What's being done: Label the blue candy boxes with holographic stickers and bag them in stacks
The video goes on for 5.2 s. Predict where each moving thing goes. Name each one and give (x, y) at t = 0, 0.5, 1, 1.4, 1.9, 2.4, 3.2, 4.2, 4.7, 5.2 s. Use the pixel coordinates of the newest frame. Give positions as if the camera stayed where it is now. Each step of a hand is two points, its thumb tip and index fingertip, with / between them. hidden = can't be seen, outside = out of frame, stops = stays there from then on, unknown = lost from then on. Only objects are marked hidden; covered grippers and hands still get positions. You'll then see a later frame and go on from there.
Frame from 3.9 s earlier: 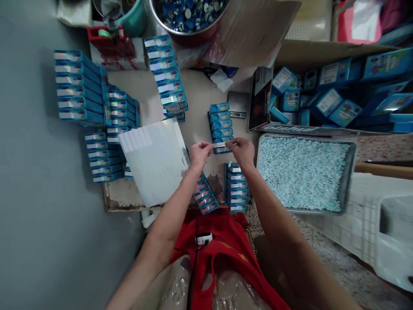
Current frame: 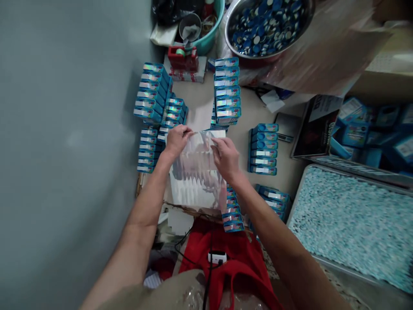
holographic sticker strip: hidden hidden hidden (203, 153) (245, 157) (262, 141) stops
holographic sticker strip: hidden hidden hidden (210, 168) (242, 159) (268, 153) (267, 152) (263, 133) (261, 132) (260, 136)
left hand: (191, 133)/(192, 134) (191, 136)/(192, 139) (191, 136)/(193, 139) (192, 132)/(191, 129) (243, 154)/(236, 155) (258, 139)/(254, 141) (259, 139)/(250, 140) (259, 132)/(251, 135) (257, 131)/(249, 134) (252, 136)/(252, 137)
right hand: (214, 146)/(210, 139) (199, 152)/(194, 142) (199, 146)/(194, 137) (211, 155)/(211, 156) (252, 156)/(251, 159) (272, 138)/(270, 143) (271, 138)/(277, 142) (271, 131)/(282, 129) (270, 130)/(278, 127) (270, 132)/(275, 134)

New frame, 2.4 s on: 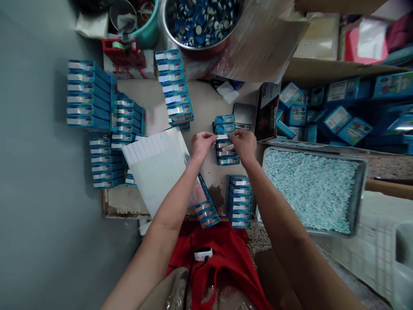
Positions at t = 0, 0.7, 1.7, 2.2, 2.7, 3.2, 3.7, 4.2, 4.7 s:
holographic sticker sheet: (160, 171) (160, 171) (160, 171) (160, 171) (160, 171) (165, 175) (159, 181) stops
holographic sticker strip: (228, 147) (230, 146) (221, 129) stops
left hand: (218, 136)/(215, 138) (221, 135)/(214, 137) (218, 128)/(211, 132) (217, 127)/(211, 132) (215, 132)/(215, 133) (158, 143)/(153, 138) (152, 141)/(154, 144) (148, 139)/(149, 144) (161, 142)/(166, 143)
right hand: (230, 133)/(230, 138) (230, 133)/(237, 135) (229, 126)/(237, 122) (228, 125)/(234, 121) (229, 126)/(234, 127) (221, 137)/(226, 131) (163, 143)/(159, 138) (161, 151)/(156, 146) (191, 154)/(192, 156)

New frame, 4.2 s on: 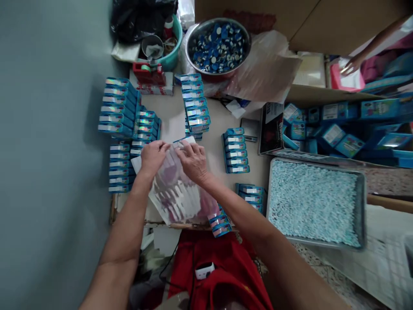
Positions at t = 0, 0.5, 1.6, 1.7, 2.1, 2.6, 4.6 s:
holographic sticker sheet: (176, 182) (178, 181) (179, 173) stops
holographic sticker strip: hidden (201, 156) (230, 130) (231, 130) (231, 131) (234, 134) (232, 132)
left hand: (169, 145)/(169, 150) (184, 147)/(185, 149) (224, 129)/(223, 134) (224, 129)/(223, 135) (224, 130)/(224, 136) (226, 139)/(225, 138) (198, 213)/(192, 213)
right hand: (181, 156)/(175, 151) (211, 159)/(212, 161) (239, 129)/(238, 130) stops

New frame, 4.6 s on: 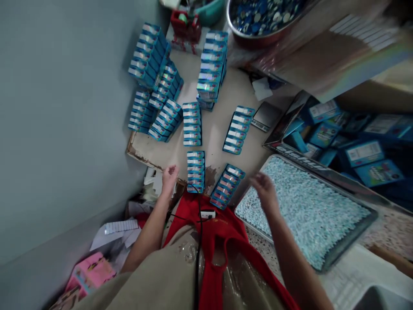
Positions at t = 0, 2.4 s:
holographic sticker sheet: (342, 52) outside
left hand: (179, 167)/(177, 167) (182, 143)/(184, 135)
right hand: (249, 183)/(252, 178) outside

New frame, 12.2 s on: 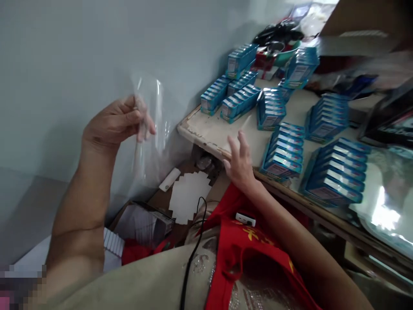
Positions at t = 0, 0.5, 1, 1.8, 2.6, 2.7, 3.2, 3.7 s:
stack of blue candy boxes: (284, 151) (284, 151) (286, 142) (254, 165) (258, 176) stops
clear plastic bag: (150, 129) (224, 125) outside (302, 142) (278, 137) (278, 136) (264, 140) (270, 138)
left hand: (146, 103)/(142, 112) (212, 100)/(210, 101) (301, 179)/(287, 145) (253, 190)/(248, 163) unknown
right hand: (222, 159)/(225, 139) (247, 141)/(239, 142) outside (296, 110)/(310, 113) (265, 140)/(267, 140) (263, 141)/(265, 141) (259, 145)/(260, 140) (287, 146)/(282, 148)

